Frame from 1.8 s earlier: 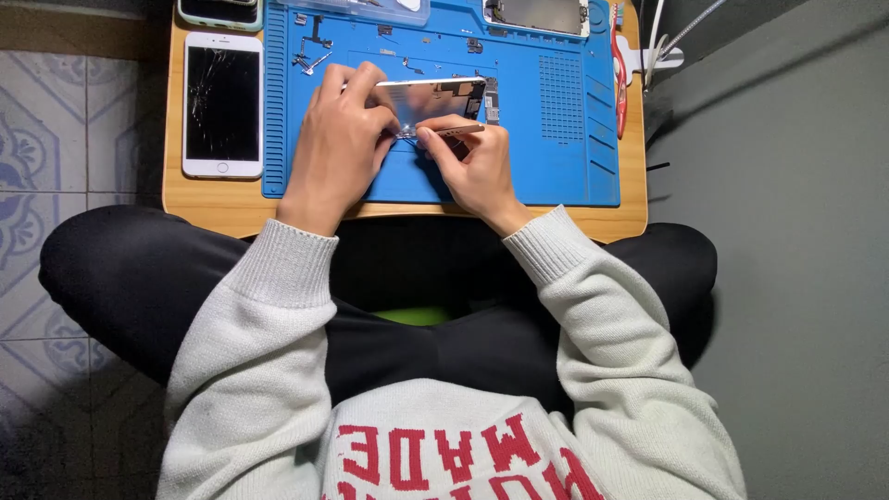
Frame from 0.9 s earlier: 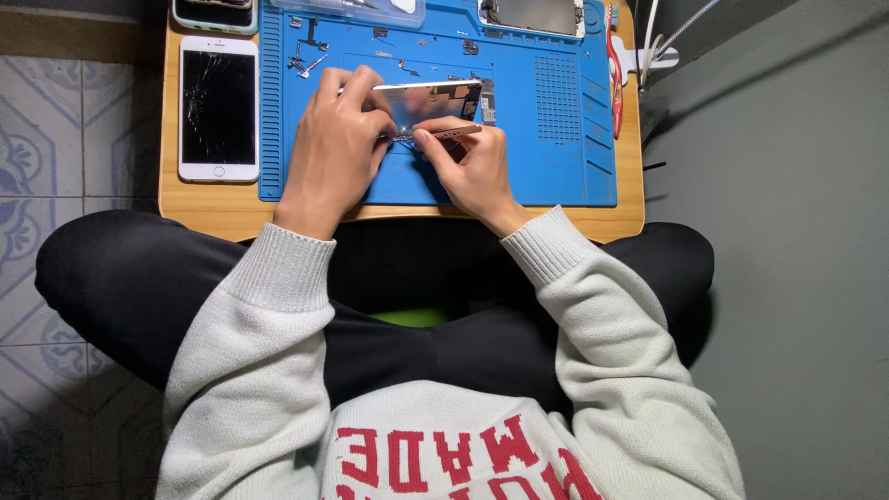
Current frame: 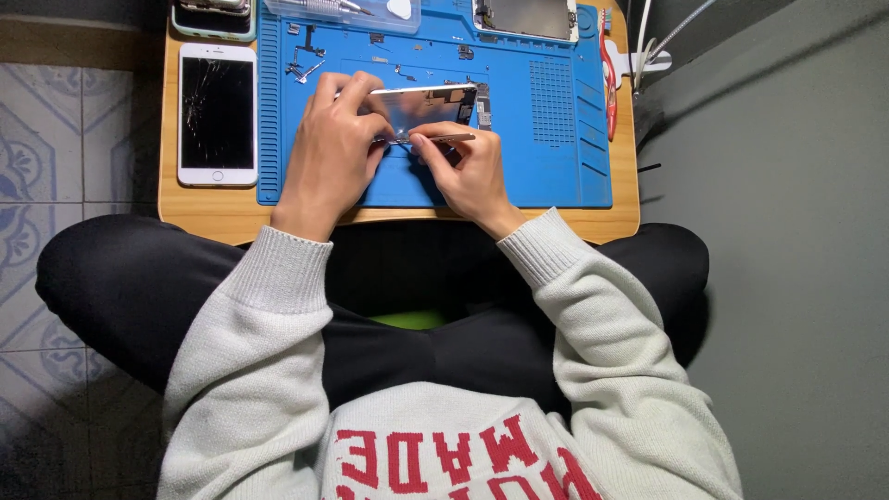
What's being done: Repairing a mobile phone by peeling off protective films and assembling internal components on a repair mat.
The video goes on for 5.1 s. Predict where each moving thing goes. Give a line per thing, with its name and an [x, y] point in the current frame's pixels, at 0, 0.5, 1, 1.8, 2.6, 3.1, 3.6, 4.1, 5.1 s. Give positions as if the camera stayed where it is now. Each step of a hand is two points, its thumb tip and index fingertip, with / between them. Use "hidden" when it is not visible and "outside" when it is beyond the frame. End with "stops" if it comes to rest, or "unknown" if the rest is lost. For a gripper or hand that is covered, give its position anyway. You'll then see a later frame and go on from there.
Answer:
metal tweezers: [439, 137] [452, 133] [443, 142] [442, 142] [443, 142] [443, 142] [446, 142] [583, 77] hidden
right hand: [415, 141]/[410, 133] [429, 135]/[427, 131] [417, 146]/[412, 132] [415, 148]/[409, 132] [418, 147]/[412, 133] [418, 146]/[412, 132] [420, 145]/[414, 131] [582, 64]/[554, 69] [569, 79]/[569, 61]

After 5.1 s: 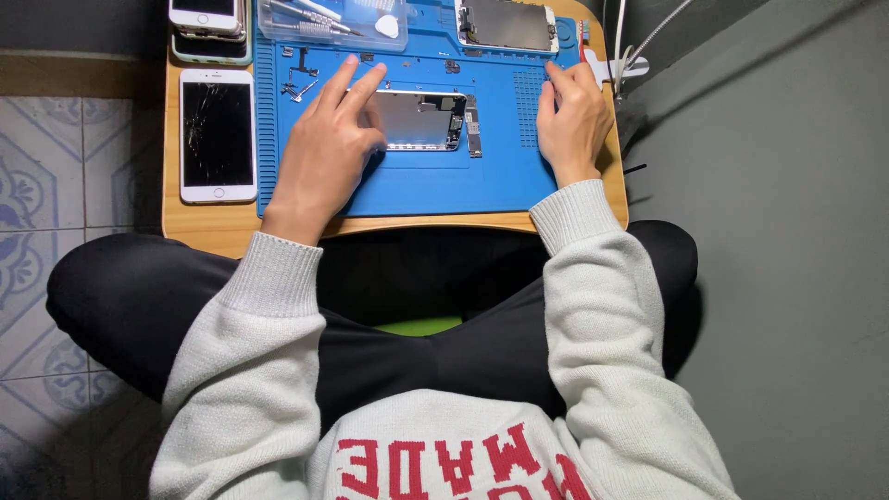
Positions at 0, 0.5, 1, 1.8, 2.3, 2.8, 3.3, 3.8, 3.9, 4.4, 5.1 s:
phone screen assembly with metal backplate: [407, 119] [401, 119] [403, 122] [403, 117] [393, 111] [389, 109] [384, 108] stops
small blue screwdriver: hidden hidden outside outside [412, 109] [406, 109] [395, 103] [391, 103] [391, 102] [388, 103] [383, 98]
left hand: [370, 140]/[375, 149] [364, 138]/[368, 143] [368, 137]/[368, 146] [366, 135]/[364, 138] [363, 130]/[361, 139] [361, 127]/[361, 137] [353, 126]/[354, 141] [353, 126]/[353, 137] stops
right hand: [551, 82]/[550, 65] [542, 104]/[543, 78] outside outside [406, 111]/[411, 90] [400, 126]/[408, 84] [386, 116]/[404, 78] [382, 118]/[402, 78] [382, 117]/[402, 78] [379, 117]/[398, 78] [377, 99]/[388, 74]

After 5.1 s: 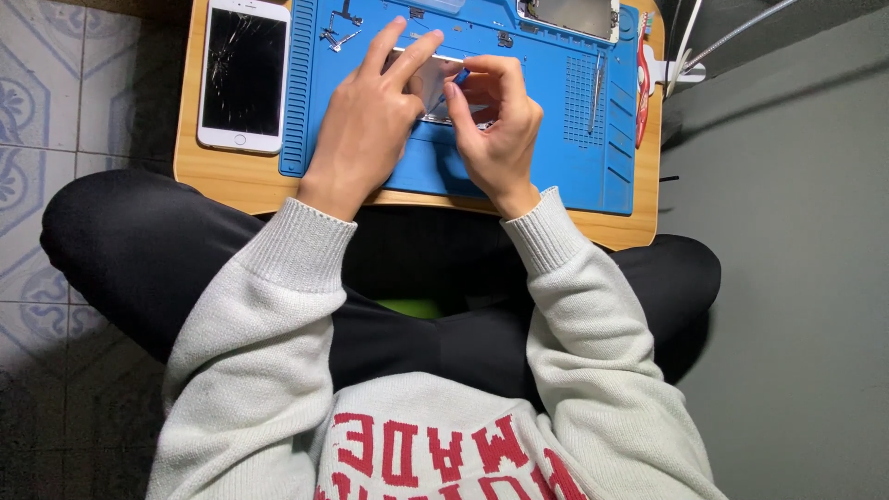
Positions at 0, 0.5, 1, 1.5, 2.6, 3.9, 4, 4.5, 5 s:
left hand: [404, 104]/[407, 117] [413, 106]/[412, 114] [430, 118]/[426, 120] [433, 116]/[427, 119] [433, 116]/[429, 121] [432, 116]/[424, 120] [432, 117]/[425, 121] [428, 117]/[421, 125] [428, 118]/[421, 127]
right hand: [447, 87]/[466, 64] [457, 89]/[476, 69] [463, 86]/[488, 65] [462, 86]/[490, 64] [465, 86]/[490, 64] stops

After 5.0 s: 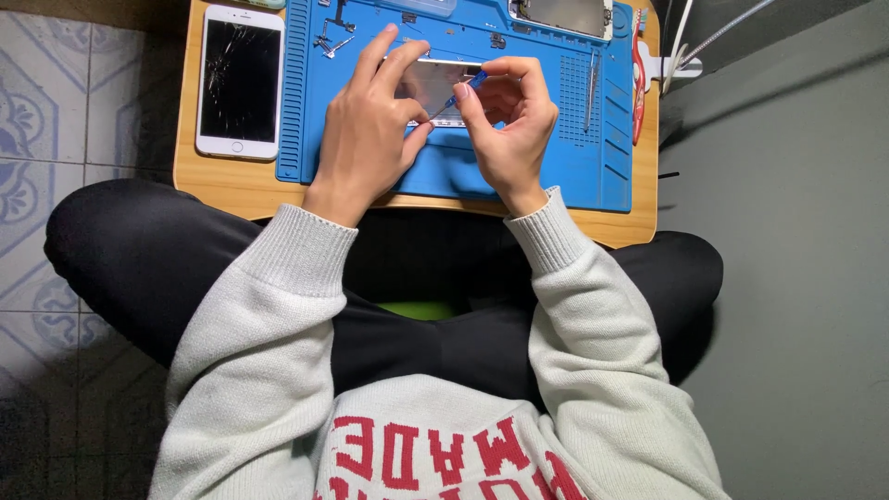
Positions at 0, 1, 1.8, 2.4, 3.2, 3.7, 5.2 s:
left hand: [425, 118]/[418, 127] [420, 128]/[422, 121] [408, 107]/[420, 108] [410, 105]/[420, 109] [418, 120]/[419, 112] [419, 120]/[418, 115] [414, 120]/[413, 122]
right hand: [457, 91]/[482, 70] [470, 87]/[494, 64] [448, 98]/[468, 76] [447, 96]/[467, 76] [445, 102]/[470, 80] [442, 104]/[471, 81] [447, 98]/[474, 77]

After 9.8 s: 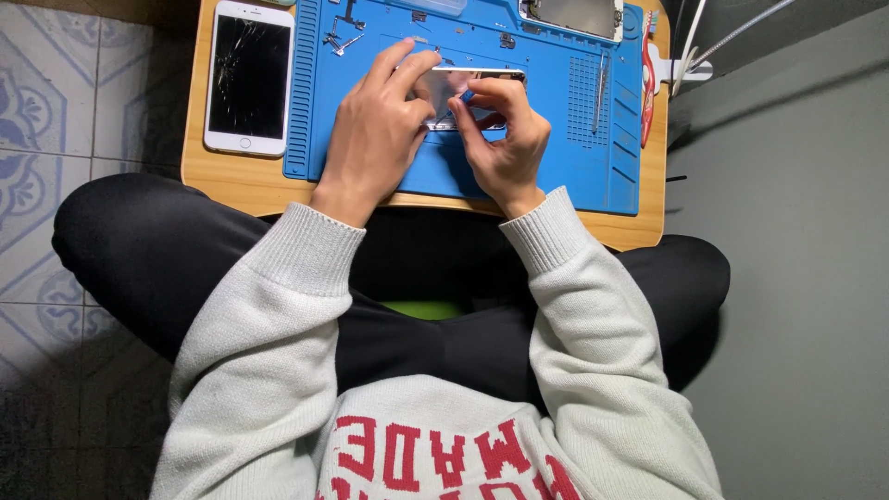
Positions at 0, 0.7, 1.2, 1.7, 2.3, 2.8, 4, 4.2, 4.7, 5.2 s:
small blue screwdriver: [463, 97] [461, 98] [457, 100] [442, 85] [439, 86] [445, 92] stops
left hand: [420, 117]/[418, 128] [418, 118]/[418, 126] [419, 114]/[416, 128] [414, 113]/[419, 110] [423, 114]/[417, 125] [418, 119]/[424, 127] stops
right hand: [450, 104]/[471, 86] [449, 104]/[470, 86] [446, 106]/[465, 85] [433, 95]/[440, 71] [441, 70]/[438, 61] [446, 73]/[451, 71] [452, 80]/[453, 75] [447, 81]/[456, 83] [448, 80]/[449, 73] [451, 78]/[457, 77]

